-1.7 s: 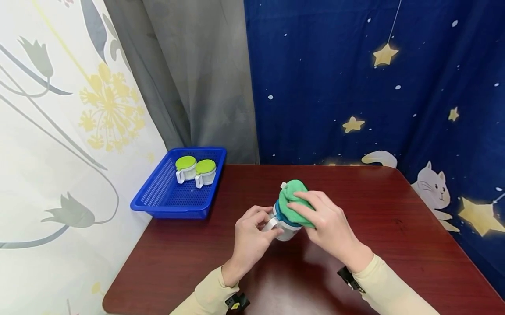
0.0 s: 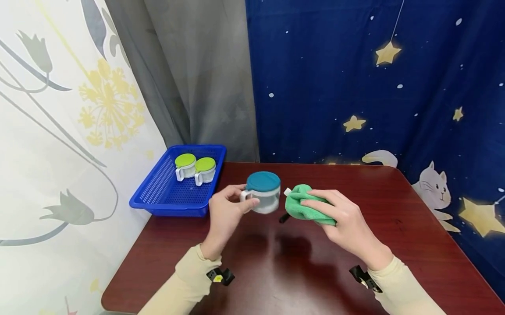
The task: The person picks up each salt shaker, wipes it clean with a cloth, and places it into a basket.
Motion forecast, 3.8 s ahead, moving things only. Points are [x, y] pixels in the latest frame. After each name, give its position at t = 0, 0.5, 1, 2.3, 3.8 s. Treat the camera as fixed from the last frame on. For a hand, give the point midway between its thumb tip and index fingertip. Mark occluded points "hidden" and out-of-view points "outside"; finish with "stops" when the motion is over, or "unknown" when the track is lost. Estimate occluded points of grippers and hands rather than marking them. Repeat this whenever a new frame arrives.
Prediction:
salt shaker with teal lid: [263, 192] [212, 162] [186, 174] [177, 185] [176, 186]
green cloth: [305, 205] [327, 207] [331, 211] [338, 212] [371, 211]
left hand: [248, 199] [198, 169] [174, 174] [166, 194] [214, 179]
right hand: [305, 209] [329, 210] [335, 213] [341, 213] [373, 206]

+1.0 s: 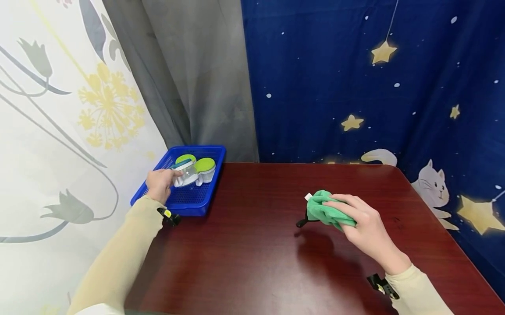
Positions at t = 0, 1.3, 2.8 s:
salt shaker with teal lid: [185, 173] [177, 184] [175, 185]
green cloth: [326, 209] [333, 210] [367, 210]
left hand: [174, 174] [167, 193] [212, 178]
right hand: [329, 211] [337, 211] [369, 204]

